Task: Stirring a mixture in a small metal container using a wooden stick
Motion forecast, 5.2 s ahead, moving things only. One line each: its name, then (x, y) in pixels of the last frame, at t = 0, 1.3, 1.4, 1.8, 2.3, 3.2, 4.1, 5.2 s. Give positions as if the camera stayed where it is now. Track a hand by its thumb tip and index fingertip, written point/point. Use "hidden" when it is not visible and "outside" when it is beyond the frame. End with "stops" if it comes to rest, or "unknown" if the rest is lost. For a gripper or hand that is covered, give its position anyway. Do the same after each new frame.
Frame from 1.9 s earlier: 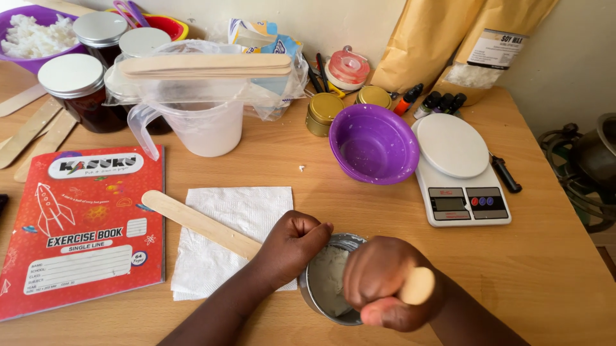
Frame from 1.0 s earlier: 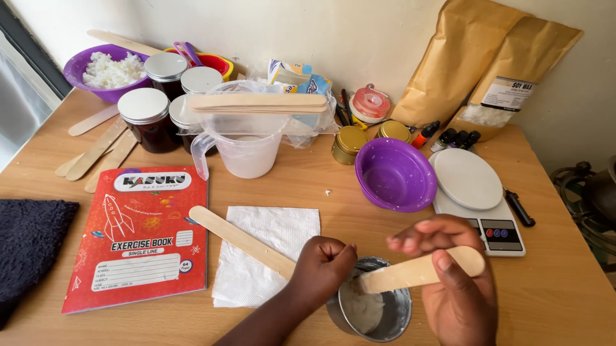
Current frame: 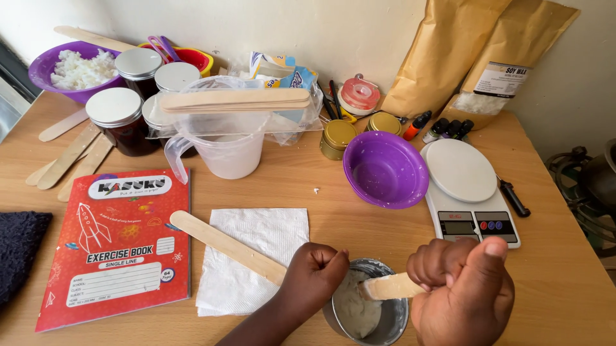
wooden stirring stick: (412, 284) (368, 305) (365, 306) (404, 292) (376, 296) (377, 313) (409, 289) (420, 290)

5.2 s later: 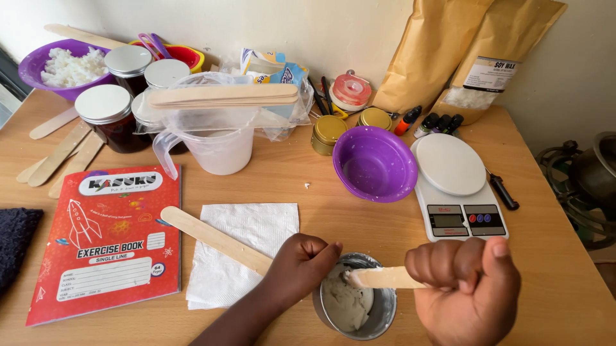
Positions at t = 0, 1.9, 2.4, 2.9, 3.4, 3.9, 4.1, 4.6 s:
wooden stirring stick: (402, 278) (357, 321) (342, 323) (352, 318) (343, 305) (333, 294) (328, 289) hidden
small metal container: (354, 296) (340, 302) (340, 303) (340, 304) (339, 303) (334, 299) (336, 311) (346, 289)
right hand: (498, 243)/(468, 289) (444, 338)/outside outside (437, 330)/(424, 340) (420, 310)/(407, 340) (345, 303)/(349, 330) (354, 260)/(364, 298) (364, 271)/(371, 300)

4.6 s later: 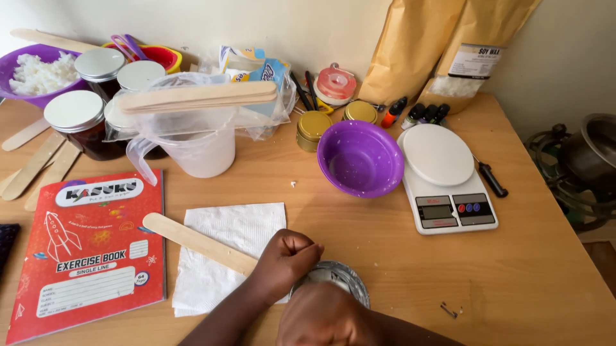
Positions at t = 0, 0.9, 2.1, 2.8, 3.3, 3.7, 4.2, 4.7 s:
wooden stirring stick: hidden hidden (344, 295) (338, 302) (330, 301) (342, 307) (346, 302) (345, 294)
small metal container: (332, 288) (323, 305) stops
right hand: (336, 274)/(348, 303) (349, 317)/(364, 338) (412, 267)/(411, 314) (377, 266)/(391, 312) (359, 266)/(377, 303) (383, 264)/(394, 312) (395, 256)/(401, 306) (397, 249)/(398, 298)

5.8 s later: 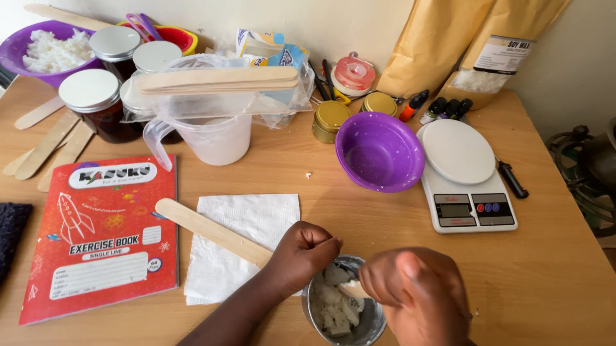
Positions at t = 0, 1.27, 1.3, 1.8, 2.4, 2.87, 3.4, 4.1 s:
wooden stirring stick: (356, 289) (348, 275) (347, 274) (350, 275) (360, 290) (339, 284) (375, 281) (352, 286)
right hand: (411, 263)/(415, 304) (398, 265)/(402, 305) (392, 267)/(399, 306) (392, 257)/(398, 295) (443, 276)/(429, 319) (375, 284)/(388, 315) (479, 280)/(459, 323) (428, 288)/(421, 324)

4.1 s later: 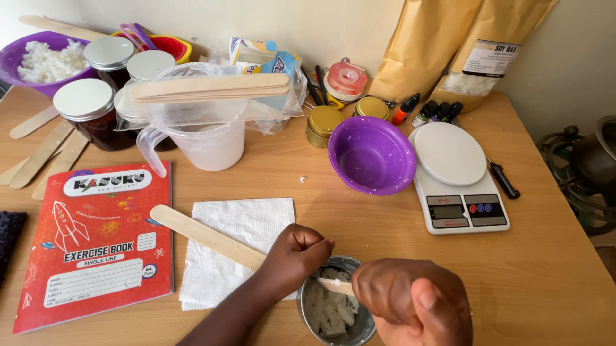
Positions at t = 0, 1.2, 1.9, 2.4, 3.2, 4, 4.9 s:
wooden stirring stick: (343, 287) (341, 286) (335, 285) (319, 291) (326, 284) (358, 273) (336, 295)
right hand: (415, 288)/(411, 323) (427, 312)/(409, 334) (404, 286)/(400, 321) (377, 314)/(377, 336) (382, 287)/(392, 318) (422, 229)/(415, 272) (389, 306)/(393, 334)

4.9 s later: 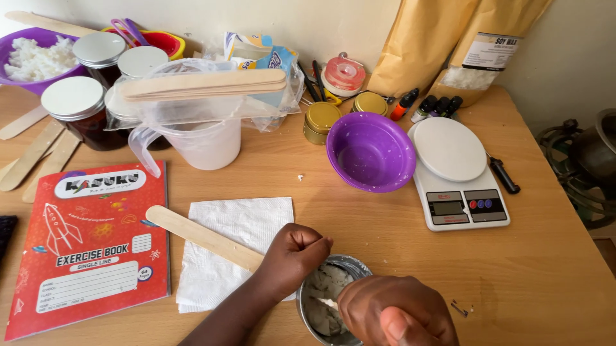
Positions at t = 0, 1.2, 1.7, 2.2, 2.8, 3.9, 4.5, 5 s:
wooden stirring stick: (331, 304) (341, 310) (342, 309) (313, 298) (353, 315) (369, 309) (346, 290) (347, 295)
right hand: (386, 316)/(390, 343) (392, 287)/(408, 325) (424, 303)/(418, 326) (311, 328)/(309, 336) (397, 292)/(414, 332) (461, 304)/(455, 340) (378, 286)/(403, 314) (407, 287)/(419, 318)

